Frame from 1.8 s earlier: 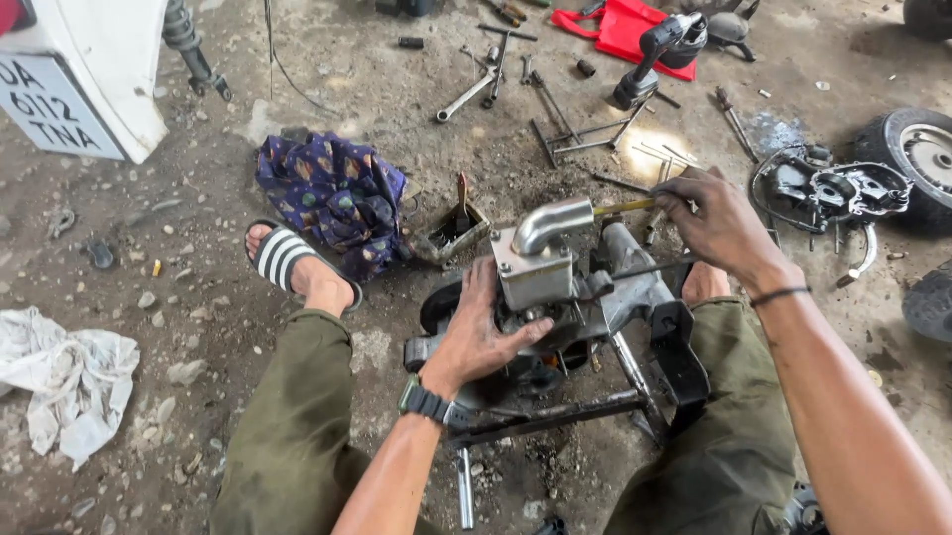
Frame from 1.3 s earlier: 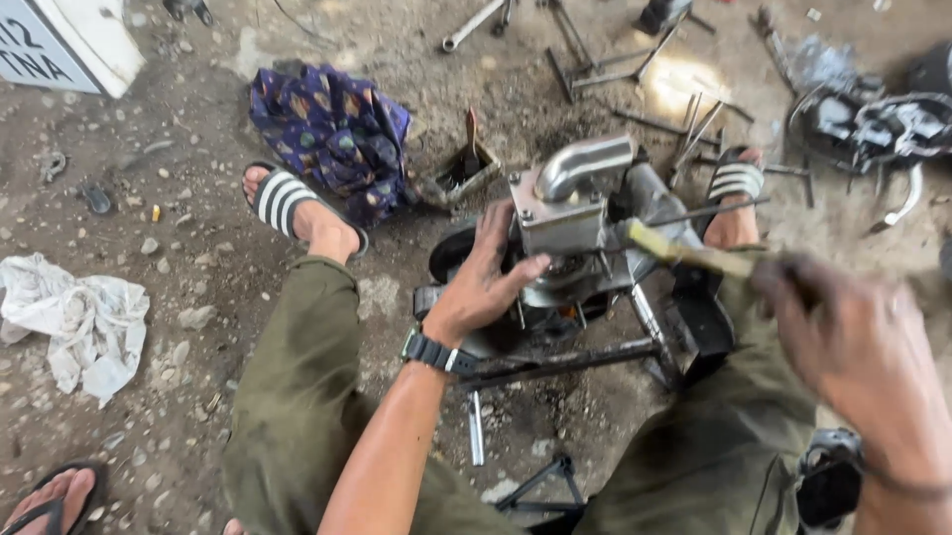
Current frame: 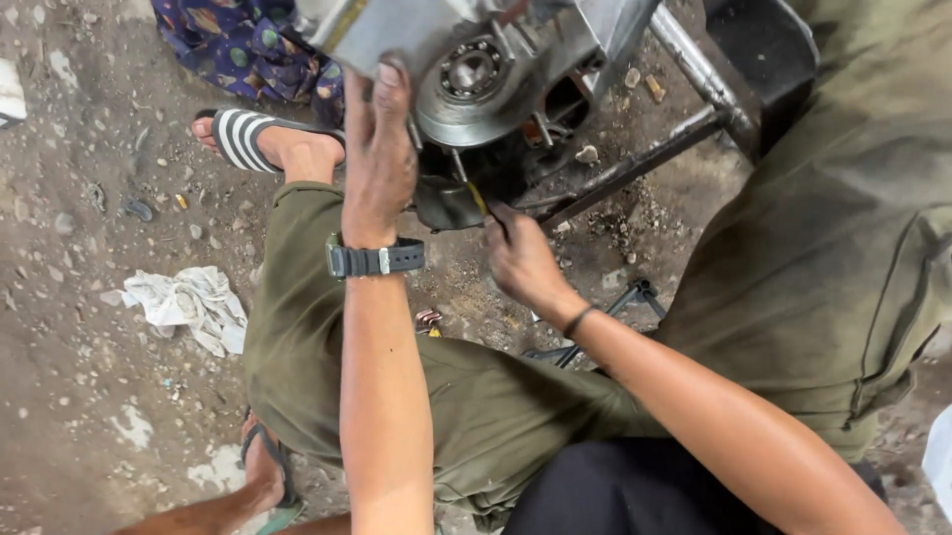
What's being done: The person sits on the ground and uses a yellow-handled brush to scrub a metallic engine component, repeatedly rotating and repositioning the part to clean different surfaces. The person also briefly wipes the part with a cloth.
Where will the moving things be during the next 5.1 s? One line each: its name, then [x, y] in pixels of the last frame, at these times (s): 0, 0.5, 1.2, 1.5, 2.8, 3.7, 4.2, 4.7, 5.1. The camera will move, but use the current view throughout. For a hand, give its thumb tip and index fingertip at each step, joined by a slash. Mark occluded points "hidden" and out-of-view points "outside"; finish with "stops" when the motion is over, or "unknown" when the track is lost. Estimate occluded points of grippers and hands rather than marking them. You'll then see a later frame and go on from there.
yellow-handled brush: [482, 204] [487, 209] hidden hidden [493, 193] [501, 204] [499, 252] [554, 208] [560, 170]
metal engine crankcase assembly: [491, 67] [490, 80] [471, 117] [477, 117] [457, 101] [473, 81] stops
left hand: [390, 77]/[378, 22] [386, 76]/[380, 19] [401, 84]/[405, 99] [420, 114]/[429, 84] [397, 87]/[402, 28] [416, 86]/[358, 4] [415, 82]/outside [417, 85]/[366, 0] [414, 85]/[371, 3]
right hand: [491, 219]/[477, 212] [525, 227]/[489, 206] [485, 209]/[496, 227] [482, 179]/[499, 207] [510, 220]/[498, 207] [560, 255]/[530, 221] [538, 260]/[554, 278] [594, 237]/[597, 230] [608, 216]/[587, 183]

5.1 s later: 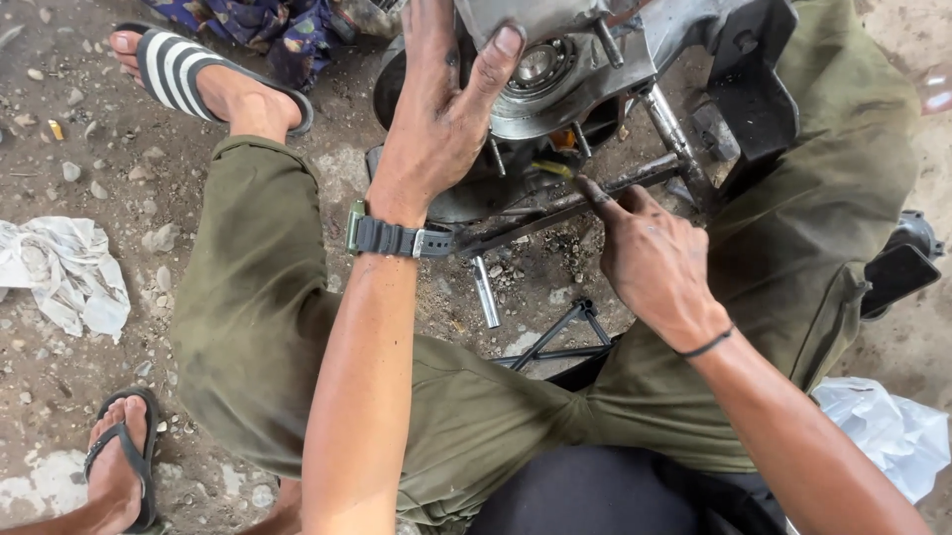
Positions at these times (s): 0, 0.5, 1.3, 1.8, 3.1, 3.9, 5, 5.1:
yellow-handled brush: [573, 178] [505, 204] [640, 177] [646, 167] [632, 150] [663, 133] [686, 75] [633, 110]
metal engine crankcase assembly: [556, 62] [560, 62] [568, 58] [576, 57] stops
right hand: [614, 229]/[594, 195] [524, 223]/[526, 245] [656, 222]/[658, 231] [657, 193]/[670, 227] [666, 164]/[676, 199] [686, 162]/[678, 173] [722, 122]/[745, 132] [656, 168]/[656, 173]

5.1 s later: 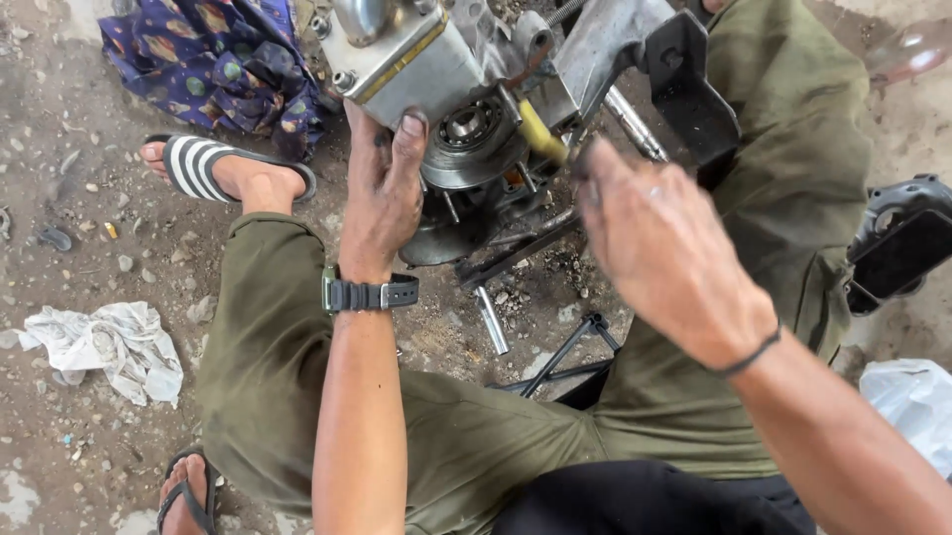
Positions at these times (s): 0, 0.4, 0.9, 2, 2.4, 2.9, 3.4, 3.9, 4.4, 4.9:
yellow-handled brush: [553, 147] [488, 202] [523, 146] [497, 151] [491, 136] [514, 184] [549, 116] [526, 163] [588, 68] [601, 58]
left hand: [413, 120]/[397, 60] [414, 122]/[393, 67] [415, 118]/[395, 62] [415, 122]/[391, 64] [413, 123]/[388, 67] [413, 123]/[381, 58] [418, 124]/[372, 59] [416, 125]/[380, 63] [417, 123]/[382, 53] [417, 124]/[367, 54]
right hand: [583, 196]/[589, 198] [516, 226]/[523, 229] [537, 182]/[542, 177] [554, 142]/[548, 147] [548, 142]/[530, 125] [567, 207]/[558, 200] [581, 161]/[578, 137] [595, 169]/[577, 170] [625, 119]/[604, 79] [638, 60]/[633, 41]

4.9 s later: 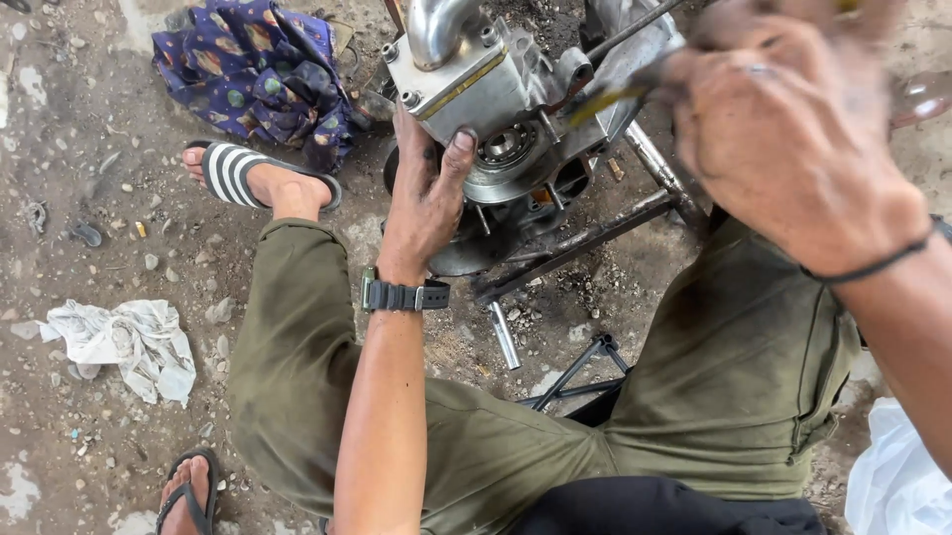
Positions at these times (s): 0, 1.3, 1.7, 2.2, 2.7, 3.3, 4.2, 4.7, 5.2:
yellow-handled brush: [632, 91] [645, 106] [720, 29] [650, 75] outside [693, 38] outside [748, 34] [535, 196]
left hand: [465, 140]/[420, 78] [466, 140]/[451, 91] [465, 137]/[452, 88] [463, 143]/[442, 96] [455, 148]/[436, 112] [456, 146]/[442, 112] [458, 144]/[442, 104] [409, 137]/[429, 108] [412, 156]/[387, 113]
right hand: [666, 94]/[662, 77] [696, 95]/[678, 78] [753, 45]/[749, 28] [697, 54]/[695, 47] outside [760, 7]/[720, 4] outside [781, 63]/[767, 44] [527, 244]/[529, 213]

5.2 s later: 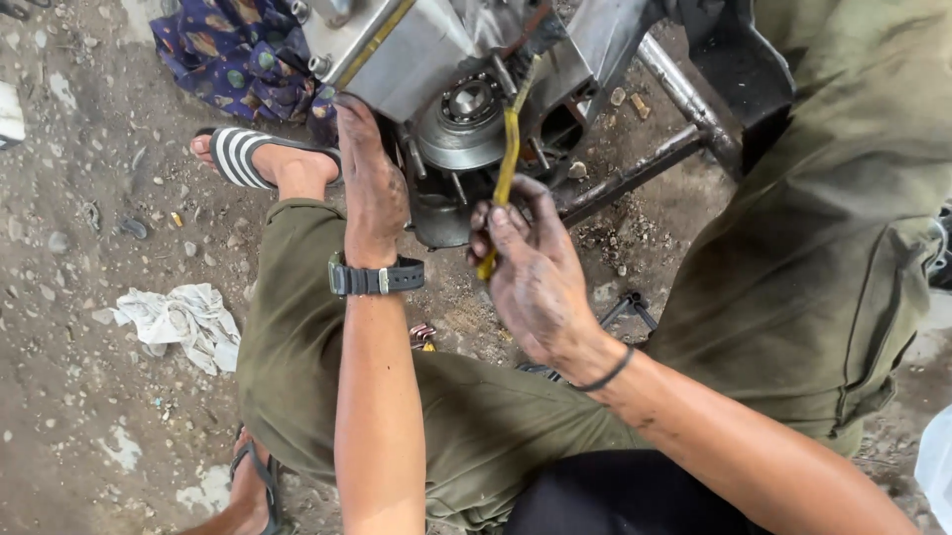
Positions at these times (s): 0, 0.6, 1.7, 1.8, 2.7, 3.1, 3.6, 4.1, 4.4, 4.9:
yellow-handled brush: [509, 160] [451, 166] [536, 123] [528, 94] [524, 136] [481, 157] [554, 147] [533, 120] [505, 184] [532, 126]
left hand: [379, 127]/[338, 83] [372, 138]/[339, 98] [374, 129]/[357, 83] [385, 134]/[361, 93] [368, 114]/[347, 71] [398, 135]/[368, 105] [395, 129]/[357, 84] [365, 121]/[356, 75] [367, 122]/[352, 71] [374, 117]/[352, 65]
right hand: [503, 217]/[505, 181] [452, 222]/[449, 173] [595, 122]/[549, 103] [585, 99]/[550, 86] [550, 187]/[569, 194] [488, 213]/[475, 196] [582, 173]/[606, 195] [569, 158]/[604, 142] [536, 202]/[550, 189] [578, 171]/[559, 119]

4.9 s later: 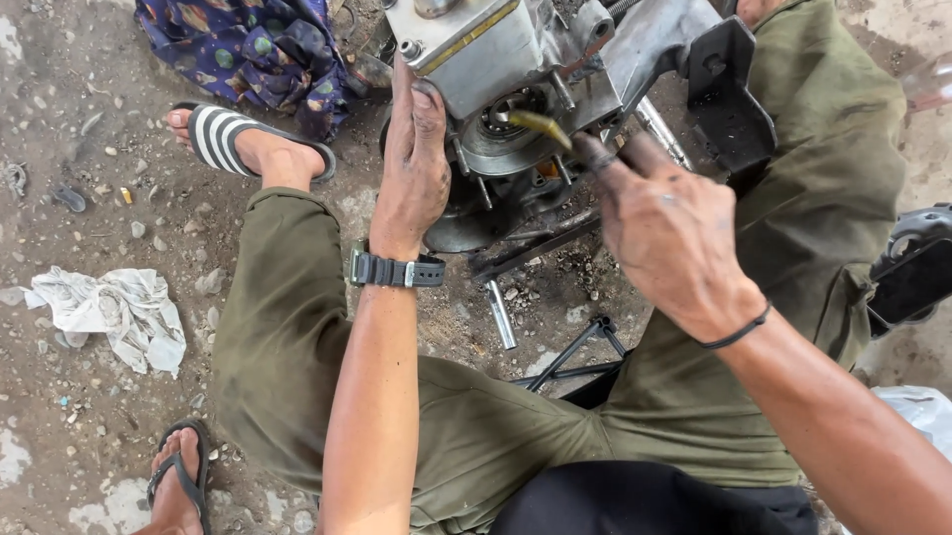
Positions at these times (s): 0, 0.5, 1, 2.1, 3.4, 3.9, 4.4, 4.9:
yellow-handled brush: [562, 137] [544, 150] [546, 167] [518, 216] [487, 225] [452, 213] [487, 236] [489, 220]
left hand: [423, 105]/[394, 57] [422, 106]/[391, 57] [420, 103]/[392, 53] [472, 104]/[445, 35] [457, 96]/[437, 50] [461, 96]/[441, 59] [459, 102]/[435, 49] [463, 97]/[434, 36]
right hand: [600, 183]/[587, 134] [574, 181]/[574, 152] [577, 195]/[579, 169] [547, 242]/[516, 209] [487, 252]/[473, 269] [459, 232]/[438, 229] [517, 267]/[508, 249] [509, 253]/[514, 264]

